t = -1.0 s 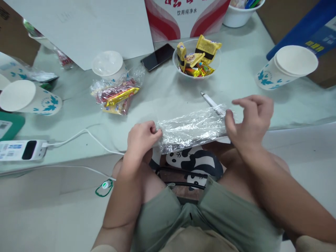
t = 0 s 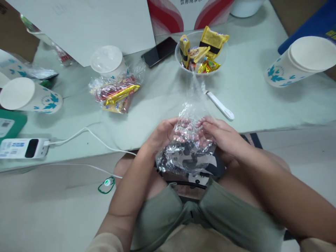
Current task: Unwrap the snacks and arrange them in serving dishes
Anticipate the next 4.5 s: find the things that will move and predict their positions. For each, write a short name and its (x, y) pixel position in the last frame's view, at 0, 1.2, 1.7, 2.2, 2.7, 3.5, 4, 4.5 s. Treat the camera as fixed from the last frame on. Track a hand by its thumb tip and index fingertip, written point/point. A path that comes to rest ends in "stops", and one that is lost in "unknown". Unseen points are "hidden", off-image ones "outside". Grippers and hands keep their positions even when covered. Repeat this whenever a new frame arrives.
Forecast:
clear plastic wrap: (188, 133) (190, 138) (196, 128) (196, 132) (193, 128) (123, 62) (110, 66) (108, 63)
left hand: (176, 125)/(189, 124) (182, 133)/(182, 117) (186, 130)/(179, 110) (176, 122)/(179, 126) (175, 122)/(175, 116) (137, 111)/(140, 121) (127, 113)/(132, 124) (130, 113)/(133, 124)
right hand: (198, 121)/(195, 127) (209, 140)/(193, 129) (196, 126)/(201, 129) (211, 122)/(206, 126) (194, 131)/(198, 131) (129, 67)/(122, 66) (109, 69)/(108, 69) unknown

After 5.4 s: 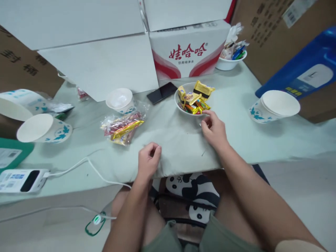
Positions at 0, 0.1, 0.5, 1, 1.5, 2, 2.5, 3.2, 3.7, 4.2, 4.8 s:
clear plastic wrap: (123, 123) (123, 123) (123, 123) (135, 122) (157, 133) (158, 138) (166, 141) (166, 139) (162, 135) (182, 147) (168, 137)
bunch of red and gold snack bars: (124, 127) (124, 127) (124, 127) (134, 126) (156, 136) (157, 142) (163, 145) (165, 142) (160, 138) (180, 151) (167, 140)
white utility knife: (216, 139) (216, 139) (216, 139) (216, 139) (216, 139) (216, 139) (216, 139) (216, 139) (212, 136) (199, 134) (190, 144)
left hand: (161, 146)/(158, 154) (162, 146)/(159, 154) (124, 137)/(110, 134) (127, 133)/(121, 125) (148, 141)/(136, 133) (152, 141)/(152, 131) (165, 145)/(169, 134) (171, 146)/(172, 140) (165, 140)/(168, 137) (184, 155)/(185, 149) (173, 143)/(171, 139)
right hand: (203, 122)/(202, 112) (204, 121)/(203, 112) (176, 132)/(172, 126) (173, 136)/(169, 132) (162, 135)/(162, 120) (167, 143)/(158, 135) (162, 152)/(173, 154) (175, 145)/(167, 137) (211, 139)/(215, 139) (184, 141)/(191, 134) (184, 141)/(183, 146)

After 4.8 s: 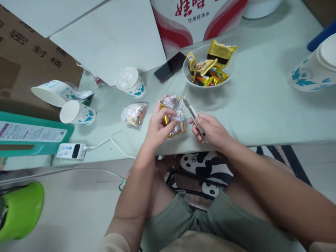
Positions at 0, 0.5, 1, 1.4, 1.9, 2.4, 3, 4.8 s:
clear plastic wrap: (174, 114) (159, 108) (189, 127) (186, 119) (184, 118) (183, 122) (176, 133) (186, 130)
bunch of red and gold snack bars: (172, 117) (161, 114) (189, 129) (189, 125) (188, 121) (185, 124) (183, 129) (237, 31)
white utility knife: (195, 119) (195, 125) (225, 106) (235, 111) stops
left hand: (178, 120)/(177, 116) (162, 107)/(155, 107) (178, 119)/(176, 113) (155, 109)/(153, 112) (170, 119)/(165, 107) (165, 112)/(166, 116) (153, 103)/(154, 110) (158, 119)/(152, 124)
right hand: (191, 117)/(190, 124) (194, 128)/(198, 133) (222, 110)/(223, 101) (208, 120)/(205, 121) (202, 122)/(199, 112) (200, 121)/(194, 123) (192, 134)/(185, 121) (207, 73)/(227, 20)

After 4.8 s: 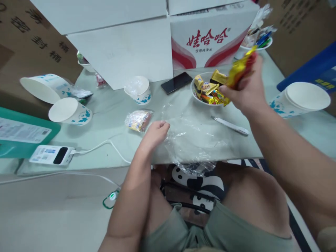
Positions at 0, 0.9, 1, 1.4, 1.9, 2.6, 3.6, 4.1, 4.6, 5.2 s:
clear plastic wrap: (193, 140) (186, 140) (188, 141) (189, 131) (197, 132) (200, 144) (195, 141) (194, 135) (199, 138) (197, 142)
bunch of red and gold snack bars: (242, 70) (215, 88) stops
left hand: (167, 127)/(162, 131) (170, 124)/(163, 132) (164, 119)/(159, 127) (164, 111)/(158, 119) (172, 120)/(167, 122) (175, 131)/(170, 128) (169, 125)/(163, 122) (169, 126)/(164, 124) (168, 124)/(164, 122) (170, 134)/(167, 122)
right hand: (214, 94)/(232, 61) (209, 137)/(209, 138) (222, 126)/(225, 123) (206, 130)/(206, 131) (218, 127)/(220, 122) (231, 123)/(234, 120) (225, 132)/(232, 130) (224, 133)/(230, 119) (228, 127)/(233, 127) (227, 129)/(227, 128)

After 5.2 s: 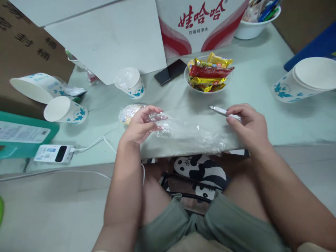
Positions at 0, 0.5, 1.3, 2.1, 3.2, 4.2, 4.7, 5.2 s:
clear plastic wrap: (190, 134) (183, 123) (184, 139) (187, 136) (181, 126) (143, 97) (129, 86) (127, 79)
clear plastic wrap: (129, 114) (129, 114) (129, 114) (129, 114) (129, 114) (129, 114) (129, 114) (122, 119)
left hand: (161, 127)/(157, 114) (165, 117)/(161, 101) (187, 127)/(186, 117) (177, 129)/(181, 127) (171, 125)/(172, 117) (145, 116)/(146, 117) (144, 116)/(146, 117) (110, 116)/(112, 119)
right hand: (223, 118)/(223, 117) (184, 135)/(181, 134) (188, 132)/(186, 115) (202, 127)/(191, 134) (182, 130)/(187, 134) (119, 88)/(126, 84) (117, 85)/(123, 83) (133, 128)/(128, 113)

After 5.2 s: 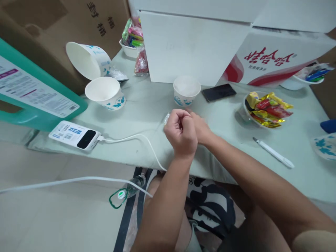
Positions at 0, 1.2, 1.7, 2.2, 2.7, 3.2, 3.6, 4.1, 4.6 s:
white utility knife: (274, 153) (286, 149) (266, 151) (295, 166) (280, 148) (285, 148) stops
clear plastic wrap: (167, 120) (231, 147) (237, 148) (235, 148) (238, 149) (243, 153) (241, 139) (241, 142) (249, 148)
small yellow snack packet: hidden hidden hidden hidden hidden hidden (243, 140) (244, 143) (232, 157)
left hand: (185, 119)/(189, 122) (230, 150)/(227, 136) (230, 151)/(223, 145) (228, 151)/(222, 143) (230, 153)/(233, 147) (239, 148)/(234, 151) (207, 131)/(208, 135) (224, 128)/(222, 136) (216, 123)/(215, 131)
right hand: (176, 133)/(175, 116) (283, 154)/(271, 150) (261, 151)/(255, 152) (294, 167)/(291, 167) (271, 155)/(269, 149) (247, 153)/(238, 151) (283, 155)/(277, 154) (258, 155)/(252, 155) (282, 151)/(281, 143)

